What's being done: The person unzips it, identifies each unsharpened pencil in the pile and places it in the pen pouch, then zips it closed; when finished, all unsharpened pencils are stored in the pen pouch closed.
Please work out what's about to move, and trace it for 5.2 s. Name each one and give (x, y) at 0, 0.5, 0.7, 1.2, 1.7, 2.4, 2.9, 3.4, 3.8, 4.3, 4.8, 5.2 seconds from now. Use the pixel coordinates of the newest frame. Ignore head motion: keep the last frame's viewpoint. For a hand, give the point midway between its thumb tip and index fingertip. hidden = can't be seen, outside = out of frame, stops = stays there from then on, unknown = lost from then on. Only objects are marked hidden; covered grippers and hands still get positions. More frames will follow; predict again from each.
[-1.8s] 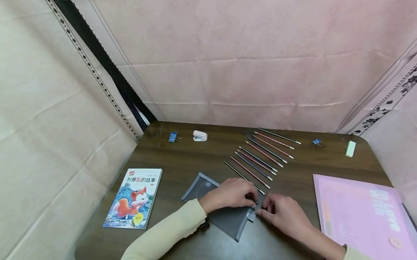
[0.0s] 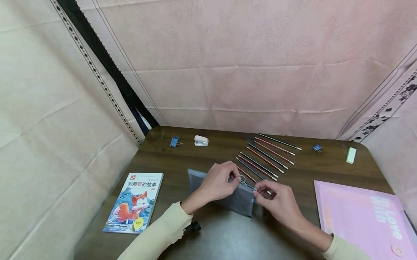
gray mesh zipper pouch: (221, 196) (230, 185) (230, 184) (228, 182) (227, 181) (226, 181) (226, 184) (223, 191) (221, 201) (221, 200) stops
dark green pencil: (243, 181) (243, 181) (243, 181) (243, 181) (243, 181) (243, 181) (243, 181) (243, 181) (243, 181) (244, 182) (238, 171) (235, 165)
left hand: (237, 179) (207, 163) (197, 158) (188, 155) (190, 163) (213, 175) (214, 178) (210, 181) (214, 184) (216, 185) stops
right hand: (254, 191) (259, 187) (260, 188) (258, 187) (257, 186) (253, 188) (252, 187) (256, 180) (248, 182) (241, 182) (237, 172) (233, 166)

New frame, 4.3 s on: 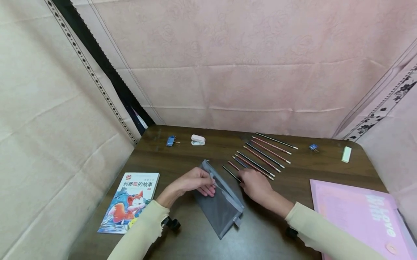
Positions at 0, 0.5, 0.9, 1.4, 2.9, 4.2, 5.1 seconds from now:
dark green pencil: (240, 182) (235, 171) (232, 166) (224, 175) hidden hidden hidden
red striped pencil: (240, 170) (240, 170) (240, 170) (240, 170) (246, 174) (237, 169) (225, 172)
right hand: (237, 181) (234, 172) (230, 166) (224, 180) (242, 173) (238, 175) (226, 182)

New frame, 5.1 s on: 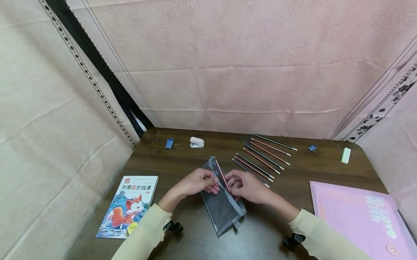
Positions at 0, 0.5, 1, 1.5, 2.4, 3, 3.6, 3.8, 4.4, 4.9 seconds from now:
dark blue striped pencil: (265, 157) (265, 157) (265, 157) (265, 157) (262, 155) (262, 154) (255, 150) (248, 155) (234, 173) (227, 177)
right hand: (225, 185) (225, 184) (242, 169) (257, 154) (261, 155) (263, 154) (252, 150) (245, 155) (229, 175) (228, 183)

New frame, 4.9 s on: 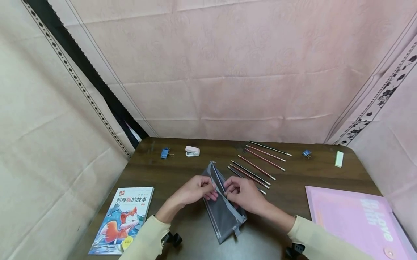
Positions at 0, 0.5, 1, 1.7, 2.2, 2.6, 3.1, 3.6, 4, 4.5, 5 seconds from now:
red striped pencil: (265, 160) (265, 160) (265, 160) (261, 156) (261, 157) (254, 154) (232, 171) (220, 181) hidden hidden hidden
right hand: (224, 191) (222, 188) (245, 161) (258, 156) (258, 157) (251, 154) (228, 166) (220, 184) (223, 180) (244, 161) (263, 143)

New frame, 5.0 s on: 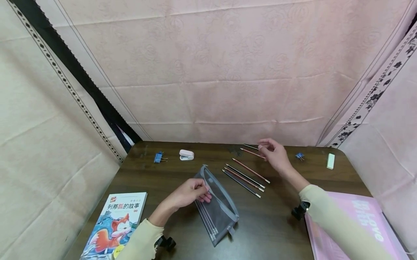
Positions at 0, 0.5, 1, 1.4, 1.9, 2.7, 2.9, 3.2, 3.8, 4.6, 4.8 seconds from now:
dark green pencil: (260, 149) (264, 151) (265, 150) (266, 151) (264, 147) (228, 177) (221, 182) (216, 188) hidden hidden hidden
right hand: (257, 145) (264, 147) (265, 150) (265, 150) (267, 149) (226, 178) (220, 188) (218, 195) (217, 175) (210, 164) (208, 164)

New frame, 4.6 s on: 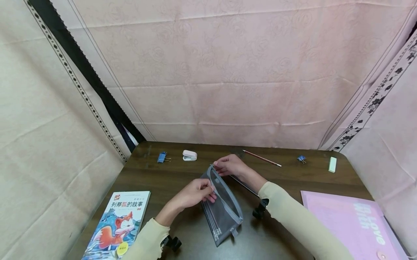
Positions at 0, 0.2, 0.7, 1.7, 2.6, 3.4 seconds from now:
gray mesh zipper pouch: (220, 206) (220, 206) (220, 205) (220, 205) (211, 208) (208, 202)
left hand: (213, 191) (213, 191) (211, 184) (209, 166) (204, 167) (198, 162)
right hand: (213, 165) (211, 164) (212, 161) (212, 160) (213, 182) (234, 215)

